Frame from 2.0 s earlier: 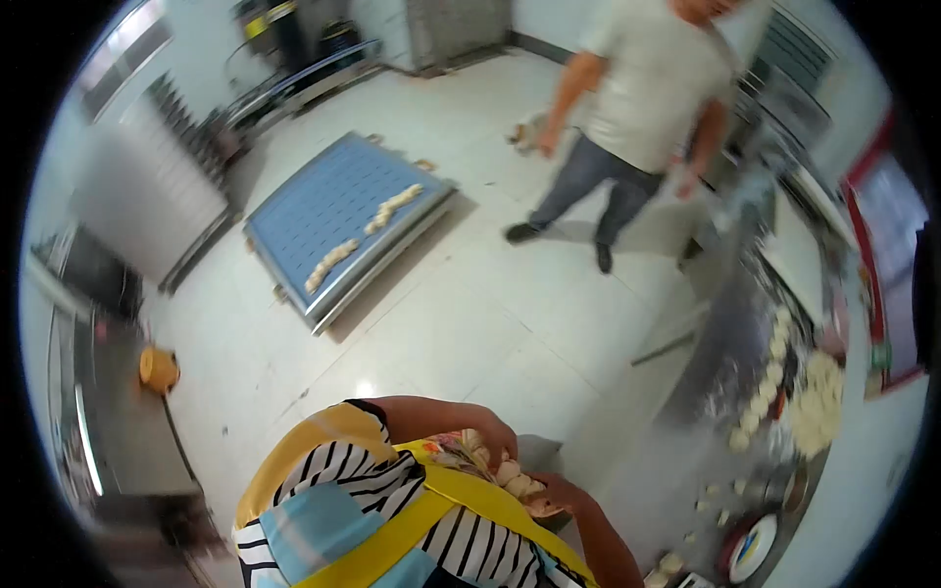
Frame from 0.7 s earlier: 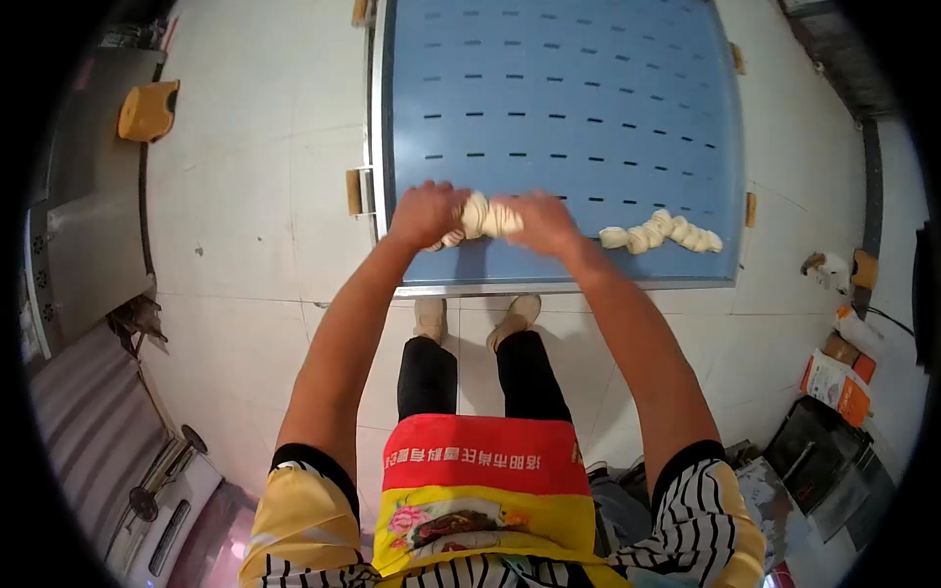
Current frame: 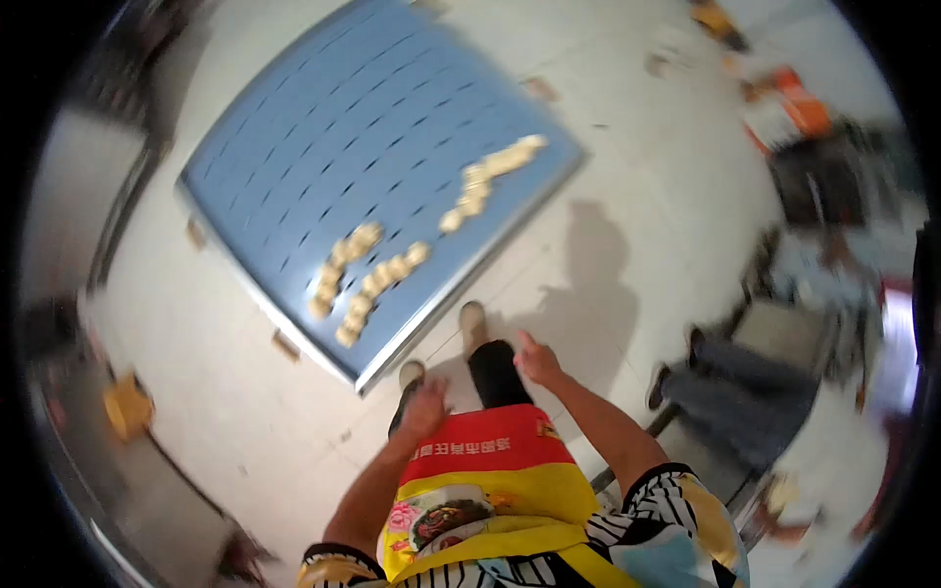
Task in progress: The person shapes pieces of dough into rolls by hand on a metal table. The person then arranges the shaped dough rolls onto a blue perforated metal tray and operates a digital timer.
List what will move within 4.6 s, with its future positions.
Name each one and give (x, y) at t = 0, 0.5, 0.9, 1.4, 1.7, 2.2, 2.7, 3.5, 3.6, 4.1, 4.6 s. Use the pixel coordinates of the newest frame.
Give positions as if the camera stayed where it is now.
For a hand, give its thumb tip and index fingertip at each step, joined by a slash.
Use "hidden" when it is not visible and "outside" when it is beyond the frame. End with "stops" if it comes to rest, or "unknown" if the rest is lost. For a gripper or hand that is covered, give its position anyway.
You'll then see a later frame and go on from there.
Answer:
bunch of twisted dough rolls: outside outside outside outside outside outside outside (553, 574) (526, 574) (363, 402) (296, 261)
left hand: (449, 409)/(446, 378) (515, 512)/(534, 482) outside (683, 586)/(699, 584) (685, 574)/(698, 574) (673, 587)/outside outside/(678, 585) outside/(516, 572) outside/(483, 576) (329, 428)/(312, 410) (289, 287)/(279, 270)
right hand: (523, 353)/(519, 332) (580, 552)/(585, 539) outside outside outside outside outside (590, 572)/(583, 552) (572, 567)/(563, 544) (422, 396)/(396, 361) (313, 248)/(294, 243)

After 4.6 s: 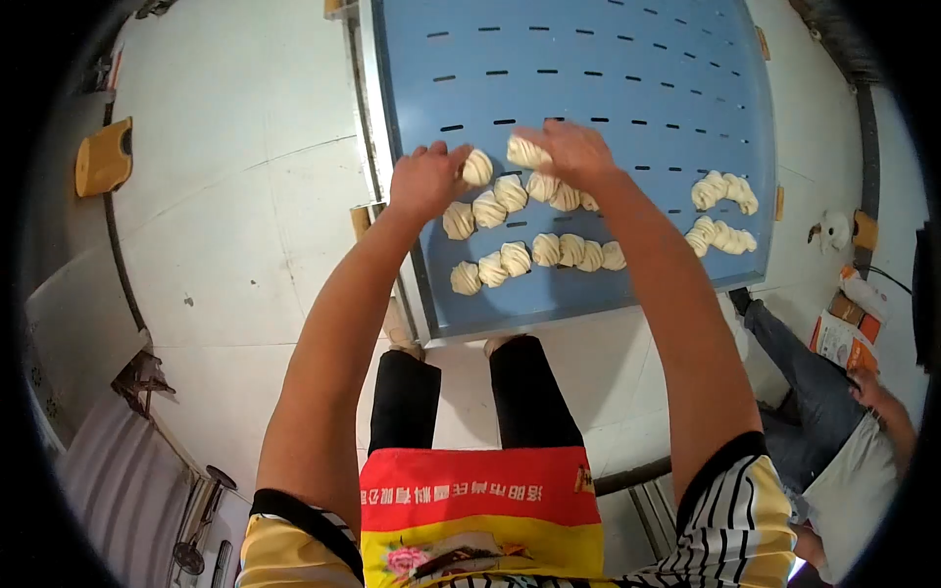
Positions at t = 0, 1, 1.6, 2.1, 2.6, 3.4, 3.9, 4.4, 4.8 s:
blue digital timer: outside outside outside outside outside outside outside (431, 577) (390, 474)
left hand: (466, 183)/(468, 147) outside unknown
right hand: (542, 165)/(520, 133) (516, 577)/(531, 560) outside outside outside outside outside outside outside

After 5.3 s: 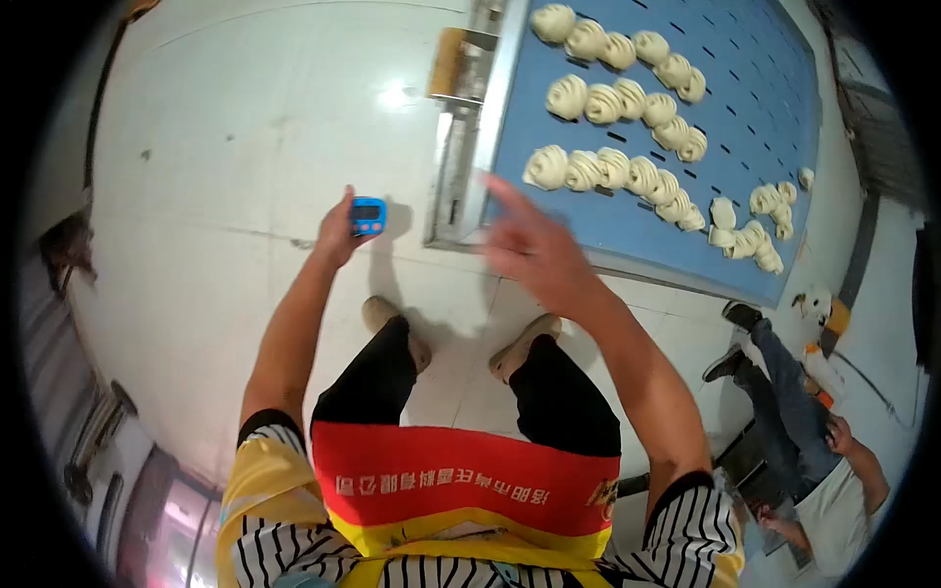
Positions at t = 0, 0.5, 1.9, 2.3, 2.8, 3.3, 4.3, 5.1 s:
blue digital timer: (366, 216) (376, 179) hidden (383, 183) stops
twisted dough roll: (582, 171) (582, 171) (582, 171) (631, 190) (594, 196) (594, 193) (597, 190) (586, 181)
twisted dough roll: (612, 168) (612, 168) (612, 168) (612, 168) (612, 168) (612, 168) (635, 199) (641, 199)
twisted dough roll: (641, 176) (641, 176) (641, 176) (641, 176) (641, 176) (641, 176) (641, 176) (671, 221)
left hand: (347, 188)/(368, 204) (366, 155)/(372, 167) (499, 169)/(516, 114) (533, 205)/(557, 159) (529, 183)/(557, 151) (549, 195)/(578, 158) (594, 191)/(606, 176) (638, 208)/(654, 189)
right hand: (489, 257)/(486, 184) (592, 104)/(592, 55) (536, 200)/(545, 156) (621, 201)/(629, 165) (589, 211)/(599, 173) (596, 208)/(607, 167) (633, 223)/(645, 188) (676, 234)/(673, 208)

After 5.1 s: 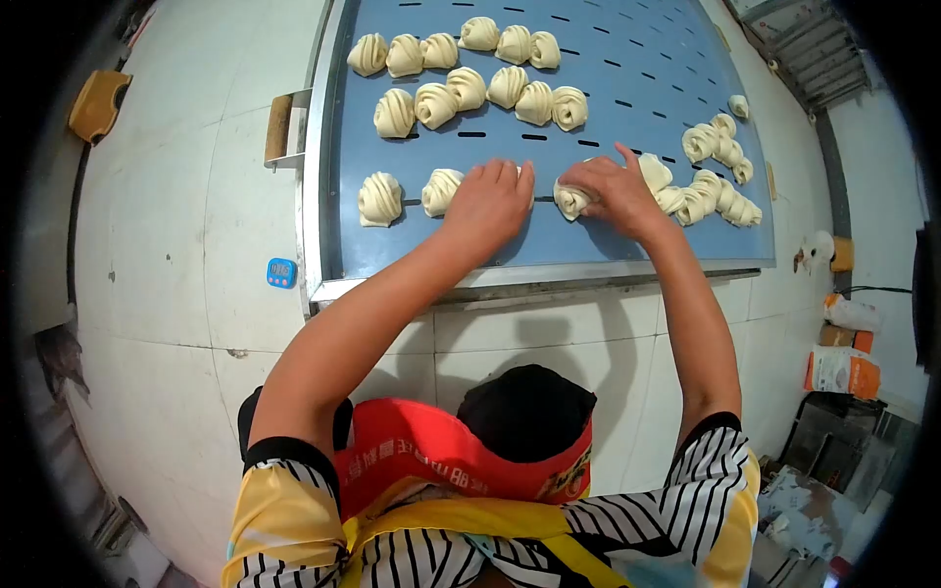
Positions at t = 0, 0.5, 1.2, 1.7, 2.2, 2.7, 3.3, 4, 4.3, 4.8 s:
twisted dough roll: hidden hidden (623, 188) (627, 125) stops
twisted dough roll: (654, 173) (654, 173) (652, 167) (650, 162) (660, 138) stops
twisted dough roll: hidden hidden hidden (671, 196) (627, 199) (632, 196) (642, 197) (657, 198) (640, 197) (630, 196)
twisted dough roll: hidden hidden hidden hidden (693, 203) (693, 203) (694, 207) (698, 167) (698, 167) (686, 167)
left hand: (515, 196)/(526, 165) (504, 194)/(518, 143) (530, 295)/(555, 257) (587, 221)/(583, 165) (583, 211)/(591, 170) (584, 207)/(599, 175) (657, 225)/(671, 188) (649, 218)/(666, 169) (634, 202)/(644, 176) (672, 253)/(686, 225)
right hand: (589, 213)/(566, 180) (582, 217)/(568, 160) (618, 220)/(620, 145) (633, 146)/(622, 103) (628, 217)/(629, 185) (631, 214)/(634, 174) (690, 231)/(693, 182) (675, 222)/(680, 185) (677, 220)/(674, 186) (690, 181)/(690, 148)

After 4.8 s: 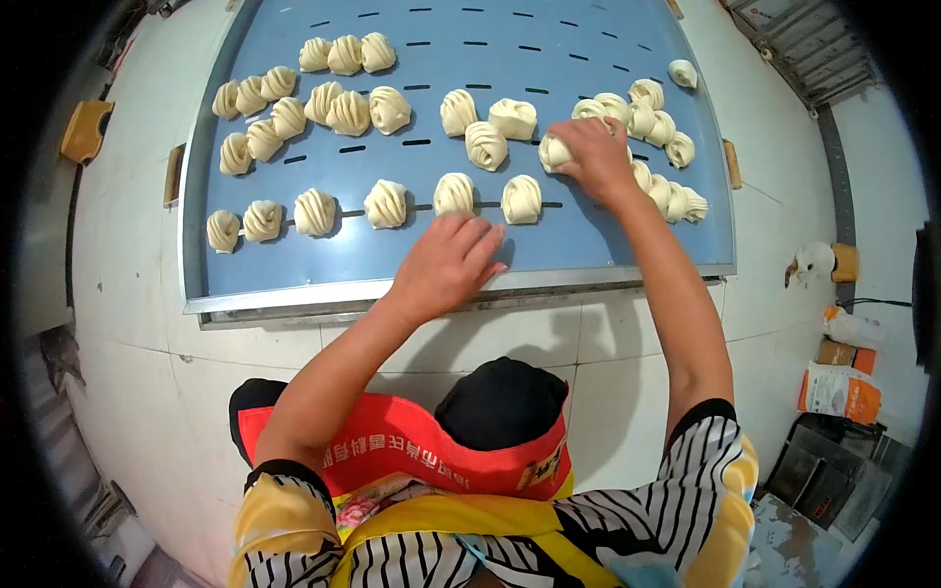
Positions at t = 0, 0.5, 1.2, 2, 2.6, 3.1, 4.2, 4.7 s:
twisted dough roll: (556, 151) (577, 201) stops
twisted dough roll: (585, 167) (585, 167) (585, 167) (600, 155) (592, 158) stops
twisted dough roll: (634, 181) (634, 181) (638, 186) (644, 192) (634, 153) stops
twisted dough roll: (657, 194) (657, 194) (655, 199) (652, 205) (657, 192) (644, 213) (629, 211) (629, 211)
twisted dough roll: (675, 201) (675, 201) (672, 209) (670, 217) (663, 213) (658, 210) (679, 209) (682, 218)
left hand: (493, 268)/(503, 230) (496, 280)/(499, 244) (413, 287)/(428, 250) (617, 229)/(656, 183) (622, 165)/(643, 115) (633, 230)/(653, 190) (680, 227)/(690, 197) (677, 227)/(685, 202)
right hand: (563, 169)/(555, 126) (582, 219)/(576, 181) (570, 290)/(589, 265) (659, 242)/(657, 185) (665, 206)/(659, 175) (651, 229)/(645, 189) (696, 215)/(695, 184) (700, 237)/(707, 201)

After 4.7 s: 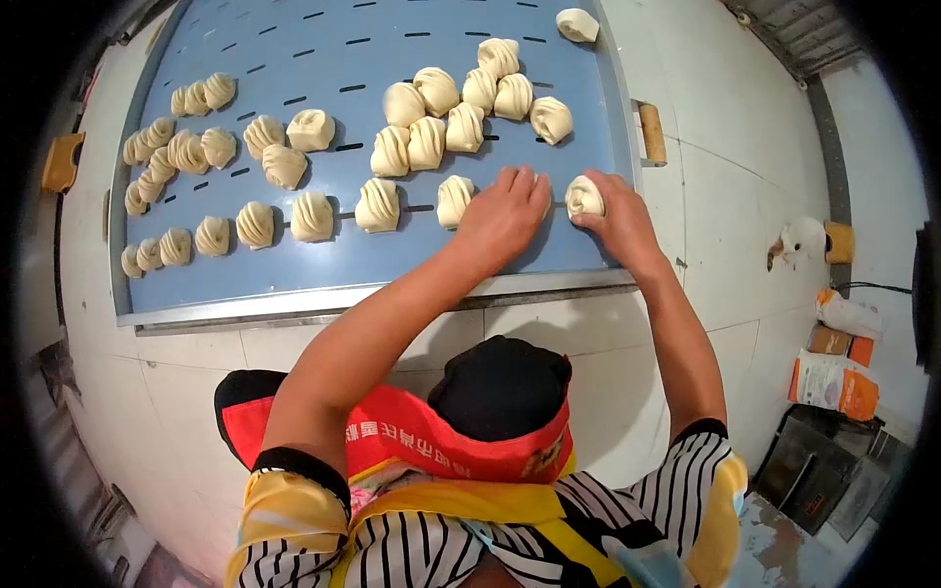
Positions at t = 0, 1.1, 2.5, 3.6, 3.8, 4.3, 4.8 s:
twisted dough roll: (284, 165) (284, 165) (284, 165) (284, 165) (284, 165) (288, 164) (227, 158)
twisted dough roll: (390, 150) hidden hidden (372, 132) (372, 136) (375, 131) (379, 125)
twisted dough roll: (426, 143) hidden (421, 114) (451, 121) stops
twisted dough roll: (465, 128) (467, 129) (518, 131) stops
twisted dough roll: (551, 119) (571, 136) hidden (572, 133) stops
cluster of twisted dough rolls: (457, 94) (459, 93) (443, 54) stops
left hand: (530, 212)/(541, 177) (444, 170)/(485, 104) (406, 140)/(423, 86) (257, 141)/(250, 96) (236, 150)/(229, 113) (277, 182)/(273, 151) (218, 165)/(205, 136)
right hand: (582, 221)/(589, 171) (567, 157)/(582, 108) (523, 152)/(512, 102) (383, 150)/(371, 98) (382, 155)/(373, 109) (319, 162)/(287, 122) (316, 166)/(309, 125)

